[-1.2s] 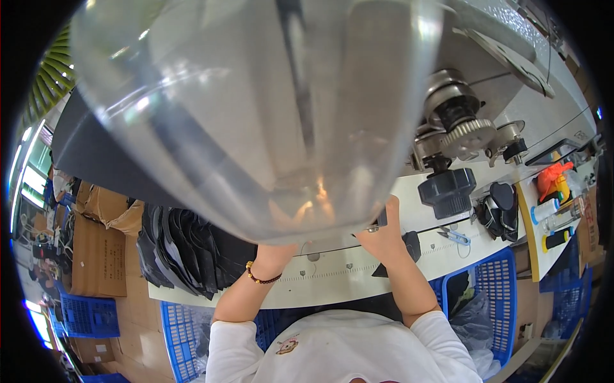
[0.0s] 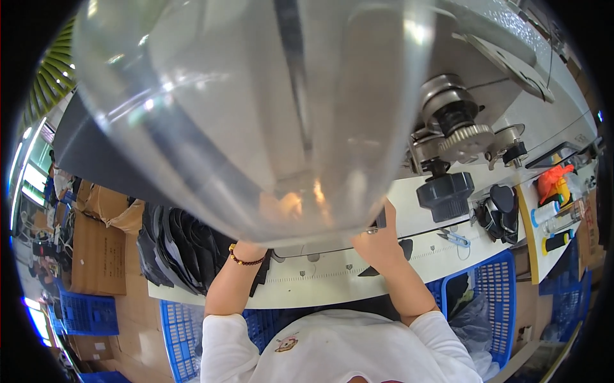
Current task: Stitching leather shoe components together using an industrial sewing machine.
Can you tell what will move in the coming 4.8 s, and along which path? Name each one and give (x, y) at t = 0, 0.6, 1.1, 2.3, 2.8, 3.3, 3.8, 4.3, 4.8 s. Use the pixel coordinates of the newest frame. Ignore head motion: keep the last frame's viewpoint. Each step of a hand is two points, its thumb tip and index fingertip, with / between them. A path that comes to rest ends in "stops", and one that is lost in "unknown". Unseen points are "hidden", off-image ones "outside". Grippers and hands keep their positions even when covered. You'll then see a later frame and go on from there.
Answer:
large black leather shoe panel: hidden hidden hidden (311, 252) (314, 254) (311, 248) (314, 254) (307, 250) (291, 248)
left hand: (298, 201)/(295, 198) (290, 182)/(291, 178) (283, 174)/(286, 176) (307, 203)/(311, 199) (304, 201)/(311, 198) (302, 202)/(307, 200) (305, 221)/(301, 206) (301, 214)/(305, 202) (305, 207)/(313, 189)
right hand: (345, 216)/(352, 213) (339, 209)/(336, 193) (341, 202)/(340, 188) (343, 230)/(334, 213) (342, 227)/(341, 214) (344, 220)/(338, 208) (351, 226)/(340, 215) (349, 221)/(335, 206) (345, 221)/(337, 209)

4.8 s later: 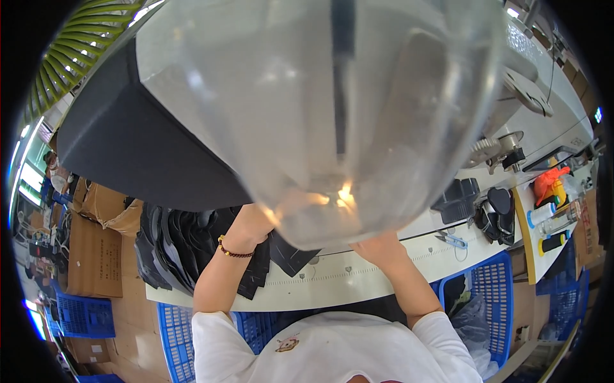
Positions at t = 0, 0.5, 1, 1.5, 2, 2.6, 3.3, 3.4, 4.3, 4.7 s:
large black leather shoe panel: (293, 251) (283, 246) (279, 233) (272, 224) (279, 227) (312, 238) hidden hidden hidden (238, 197)
left hand: (306, 210)/(314, 192) (278, 212)/(313, 182) (274, 191)/(306, 167) (277, 181)/(303, 162) (276, 196)/(296, 177) (297, 209)/(287, 188) (289, 188)/(280, 172) (286, 187)/(278, 171) (260, 155)/(267, 136) (223, 144)/(224, 129)
right hand: (346, 224)/(338, 212) (344, 223)/(339, 212) (347, 232)/(346, 223) (341, 218)/(335, 203) (338, 222)/(333, 209) (338, 243)/(337, 235) (342, 222)/(340, 208) (342, 221)/(339, 207) (324, 211)/(337, 189) (349, 219)/(357, 198)

